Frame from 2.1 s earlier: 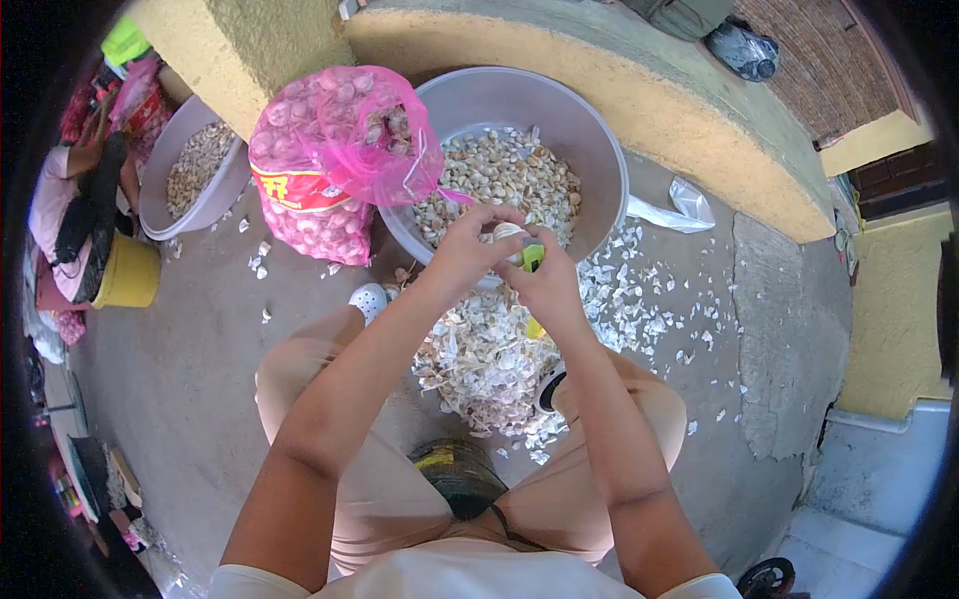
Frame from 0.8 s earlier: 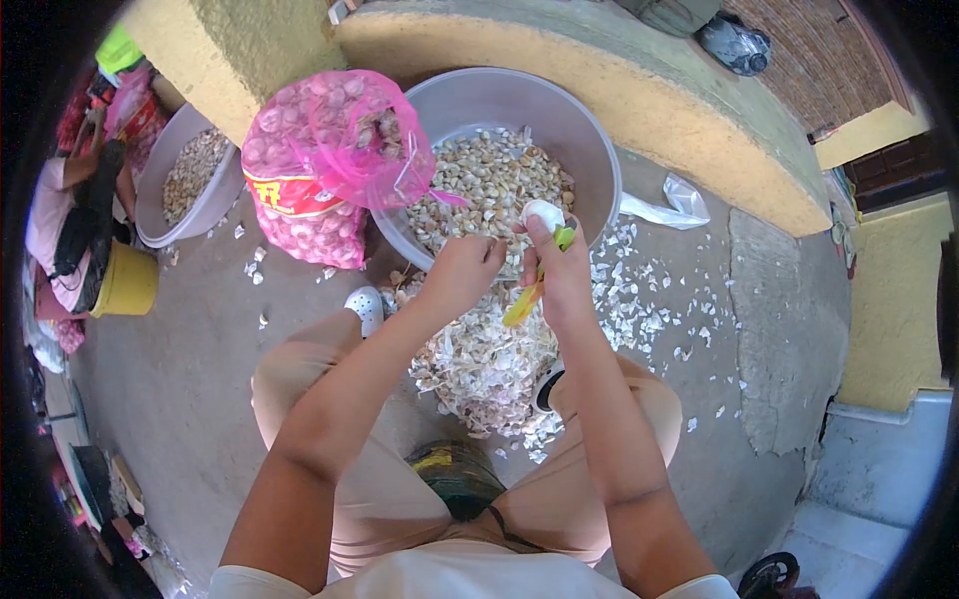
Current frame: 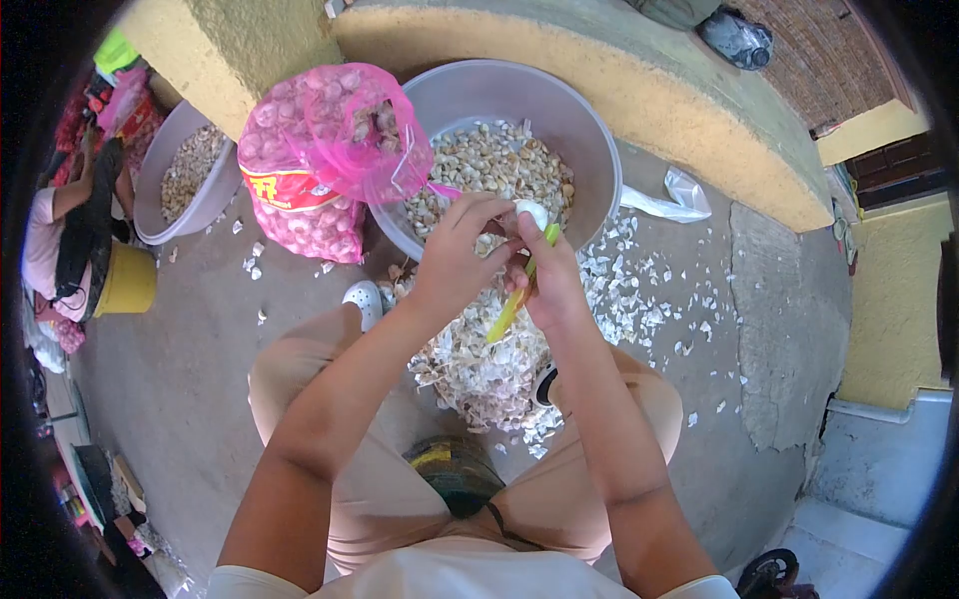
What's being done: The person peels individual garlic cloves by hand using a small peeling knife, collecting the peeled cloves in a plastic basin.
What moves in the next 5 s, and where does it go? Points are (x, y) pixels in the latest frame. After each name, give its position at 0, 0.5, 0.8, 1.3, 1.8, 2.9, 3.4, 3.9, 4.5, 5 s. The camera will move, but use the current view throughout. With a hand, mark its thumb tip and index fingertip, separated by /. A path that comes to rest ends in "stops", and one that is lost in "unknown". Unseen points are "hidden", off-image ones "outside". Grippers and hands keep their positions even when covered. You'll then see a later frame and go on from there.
white garlic bulb: (527, 217) (523, 221) (524, 221) (521, 222) (492, 228) (492, 244) (490, 233) (484, 227) (478, 216) (476, 215)
left hand: (510, 246)/(509, 207) (505, 245)/(506, 236) (503, 240)/(504, 229) (498, 219)/(493, 218) (497, 218)/(498, 217) (493, 216)/(498, 229) (475, 201)/(490, 214) (491, 210)/(494, 208) (464, 186)/(484, 199) (460, 184)/(484, 199)
right hand: (527, 215)/(513, 223) (528, 217)/(513, 230) (527, 216)/(515, 228) (504, 231)/(524, 220) (480, 251)/(501, 222) (505, 226)/(502, 223) (499, 248)/(499, 216) (497, 245)/(494, 246) (507, 233)/(506, 233) (502, 237)/(501, 242)

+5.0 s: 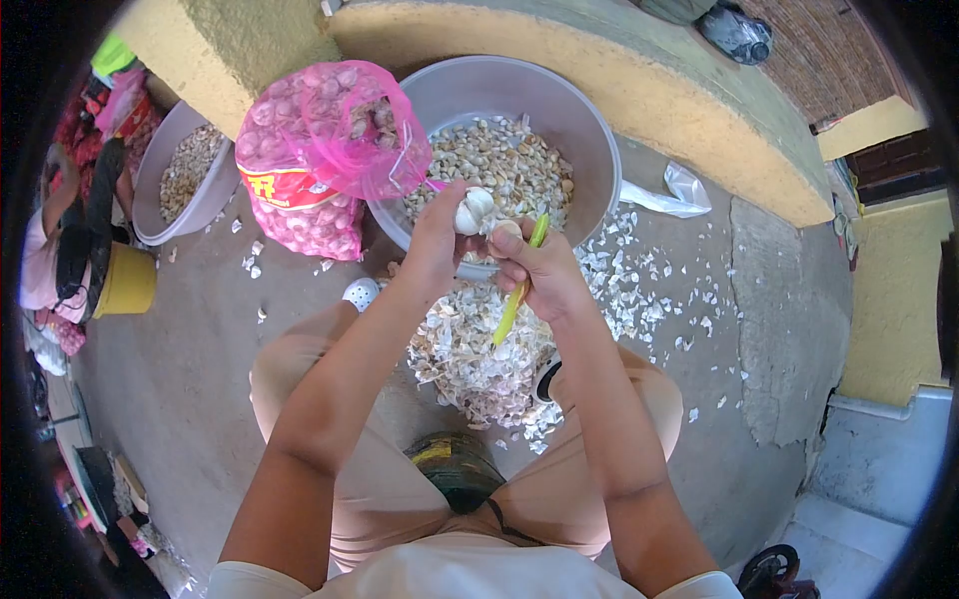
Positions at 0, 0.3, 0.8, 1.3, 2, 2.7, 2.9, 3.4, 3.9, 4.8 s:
yellow-green peeling knife: (520, 283) (521, 282) (525, 281) (532, 273) (536, 267) (539, 262) (539, 263) (540, 264) (536, 269) (533, 272)
white garlic bulb: (474, 211) (479, 214) (462, 203) (464, 229) (477, 235) (469, 221) (468, 221) (471, 222) (470, 225) (464, 213)
left hand: (458, 180)/(482, 194) (466, 184)/(482, 198) (443, 176)/(464, 191) (469, 190)/(483, 205) (507, 236)/(505, 222) (499, 222)/(490, 217) (498, 224)/(491, 217) (500, 226)/(496, 222) (503, 225)/(498, 225) (496, 208)/(490, 209)
right hand: (499, 233)/(499, 238) (497, 234)/(497, 238) (506, 233)/(501, 228) (521, 217)/(519, 222) (513, 222)/(516, 225) (512, 223)/(516, 218) (512, 229)/(522, 220) (512, 225)/(519, 221) (502, 236)/(507, 230) (501, 235)/(498, 228)

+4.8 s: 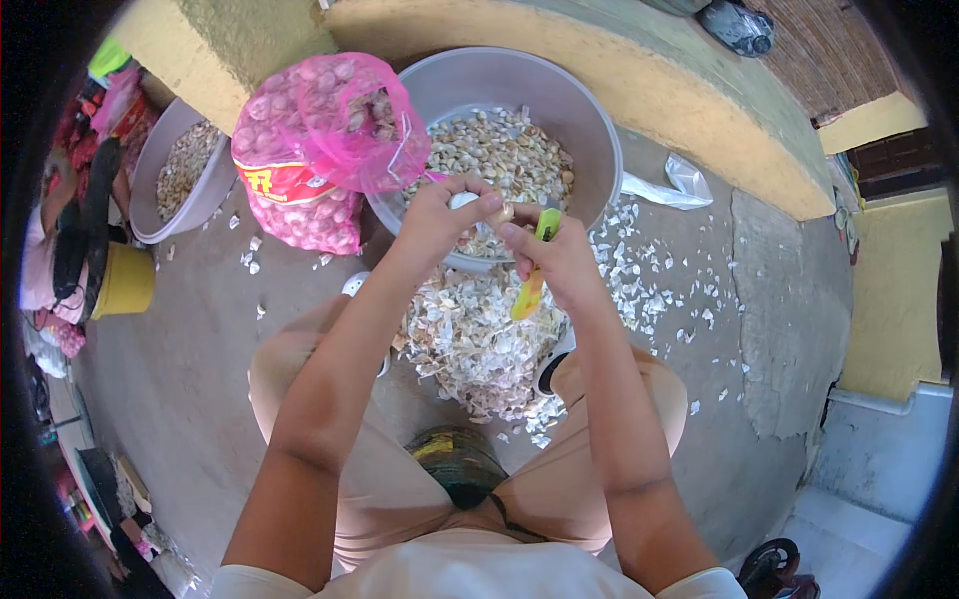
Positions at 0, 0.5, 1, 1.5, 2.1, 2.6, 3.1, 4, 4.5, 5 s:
yellow-green peeling knife: (536, 265) (535, 257) (541, 256) (535, 264) (525, 291) (533, 258) (544, 271) (535, 282) (550, 282) (545, 273)
white garlic bulb: (465, 205) (464, 204) (468, 208) (469, 213) (448, 198) (472, 241) (471, 226) (473, 244) (476, 223) (493, 241)
left hand: (497, 200)/(491, 201) (499, 200)/(491, 200) (502, 202)/(492, 201) (505, 212)/(503, 204) (482, 191)/(476, 191) (504, 255)/(493, 253) (497, 225)/(492, 216) (497, 257)/(503, 243) (488, 197)/(491, 210) (492, 200)/(498, 223)
right hand: (503, 227)/(500, 220) (505, 219)/(504, 214) (520, 211)/(520, 215) (508, 216)/(507, 216) (487, 282)/(492, 275) (518, 216)/(516, 205) (517, 244)/(512, 237) (504, 261)/(494, 221) (520, 258)/(519, 232) (505, 237)/(508, 221)

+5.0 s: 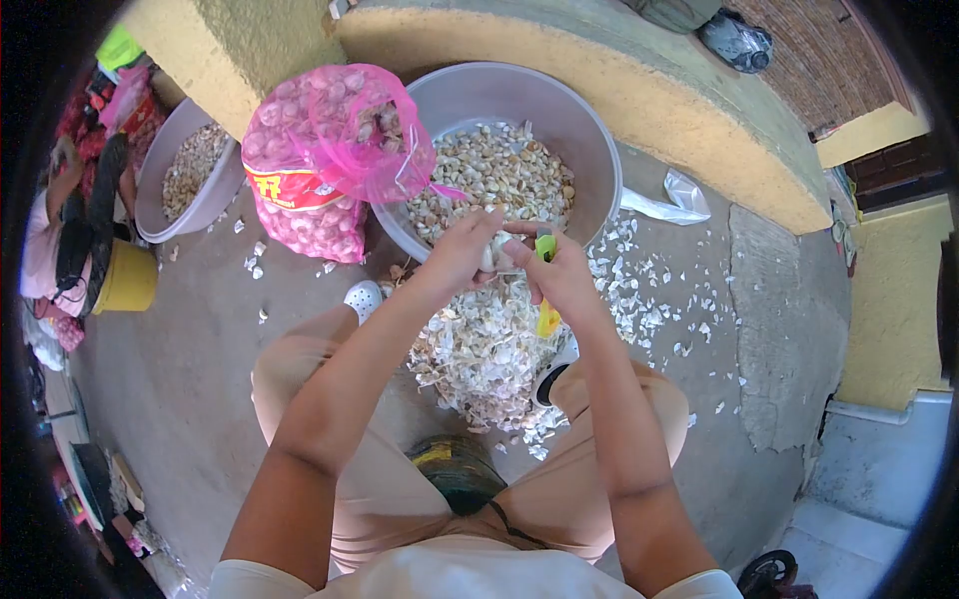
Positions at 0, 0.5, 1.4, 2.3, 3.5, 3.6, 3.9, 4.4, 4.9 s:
yellow-green peeling knife: (547, 283) (536, 286) (530, 295) (532, 295) (523, 303) (524, 303) (527, 305) (526, 302) (518, 292)
white garlic bulb: (498, 252) (499, 240) (511, 242) (519, 249) (508, 256) (507, 258) (508, 260) (508, 258) (497, 251)
left hand: (498, 212)/(502, 234) (518, 231)/(504, 219) (518, 245)/(500, 227) (518, 242)/(508, 227) (509, 232)/(498, 240) (508, 230)/(493, 243) (504, 230)/(501, 244) (503, 229)/(501, 242) (490, 210)/(485, 232)
right hand: (509, 248)/(512, 233) (509, 240)/(514, 237) (529, 234)/(517, 245) (531, 237)/(515, 231) (520, 239)/(503, 238) (517, 240)/(502, 239) (517, 245)/(503, 243) (514, 242)/(498, 234) (499, 235)/(489, 240)

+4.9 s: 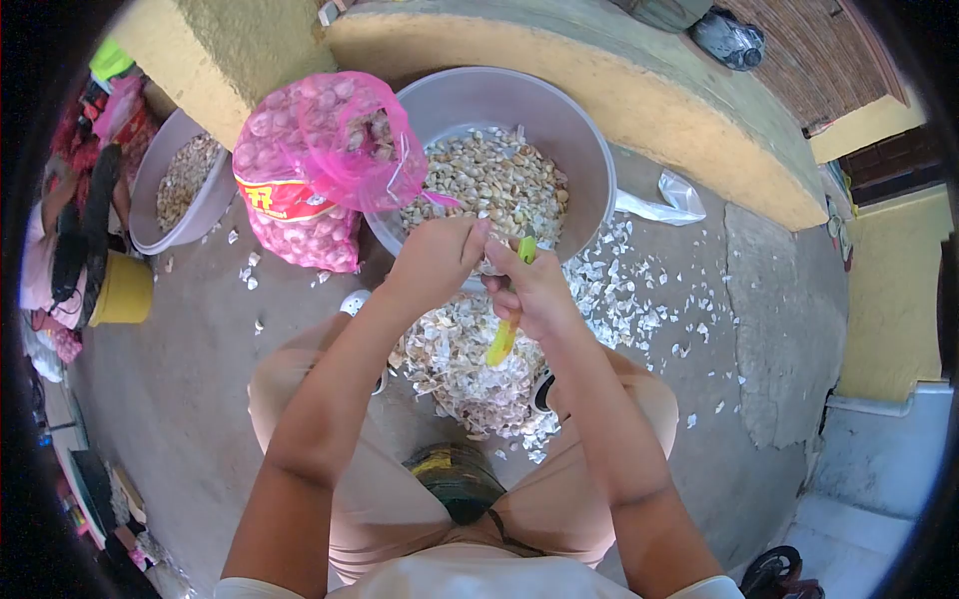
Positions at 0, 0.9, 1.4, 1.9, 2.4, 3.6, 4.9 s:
yellow-green peeling knife: (512, 302) (530, 288) (542, 300) (547, 299) (543, 305) (553, 301) (552, 298)
white garlic bulb: (490, 261) (505, 238) (511, 255) (522, 266) (527, 270) (518, 259) (525, 262)
left hand: (481, 219)/(478, 241) (475, 220)/(487, 225) (469, 184)/(467, 175) (525, 249)/(507, 259) (522, 242)/(509, 268) (510, 258)/(506, 244) (481, 217)/(486, 224)
right hand: (491, 245)/(482, 250) (504, 238)/(501, 223) (514, 252)/(505, 247) (516, 259)/(520, 253) (529, 261)/(528, 253) (523, 255)/(522, 256) (526, 252)/(524, 254)

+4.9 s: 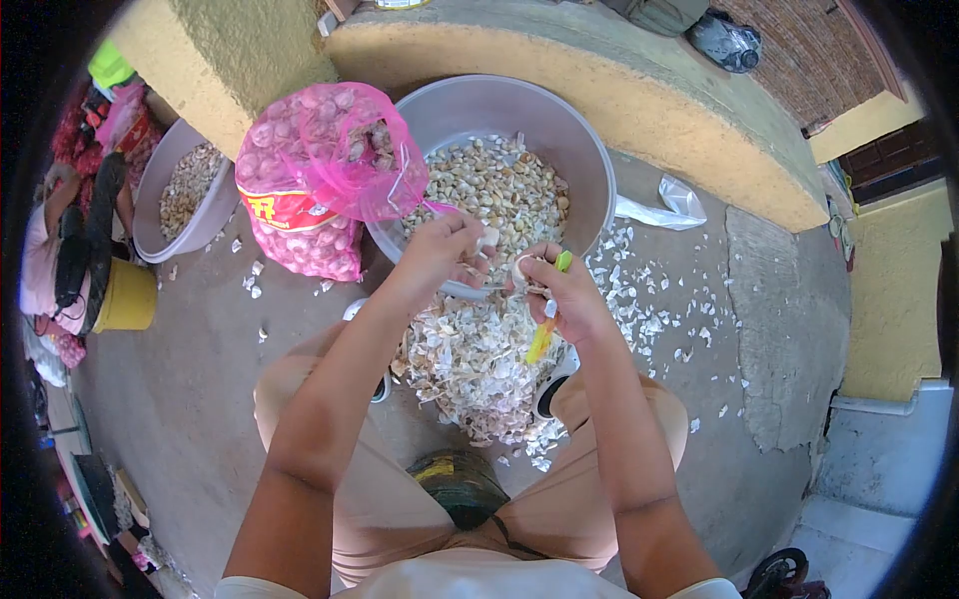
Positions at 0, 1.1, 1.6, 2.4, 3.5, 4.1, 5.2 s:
yellow-green peeling knife: (550, 307) (542, 292) (528, 291) (530, 290) (540, 283) (531, 286) (549, 293)
white garlic bulb: (523, 271) (530, 257) (520, 259) (523, 258) (537, 250) (525, 249) (535, 261)
left hand: (479, 228)/(484, 234) (487, 286)/(483, 288) (485, 289)/(482, 292) (486, 291)/(484, 289) (484, 285)/(489, 278) (489, 273)/(490, 272) (469, 198)/(469, 203)
right hand: (523, 261)/(522, 263) (534, 233)/(533, 241) (517, 236)/(519, 239) (517, 236)/(519, 233) (523, 239)/(529, 232) (524, 240)/(524, 234) (520, 261)/(523, 257)

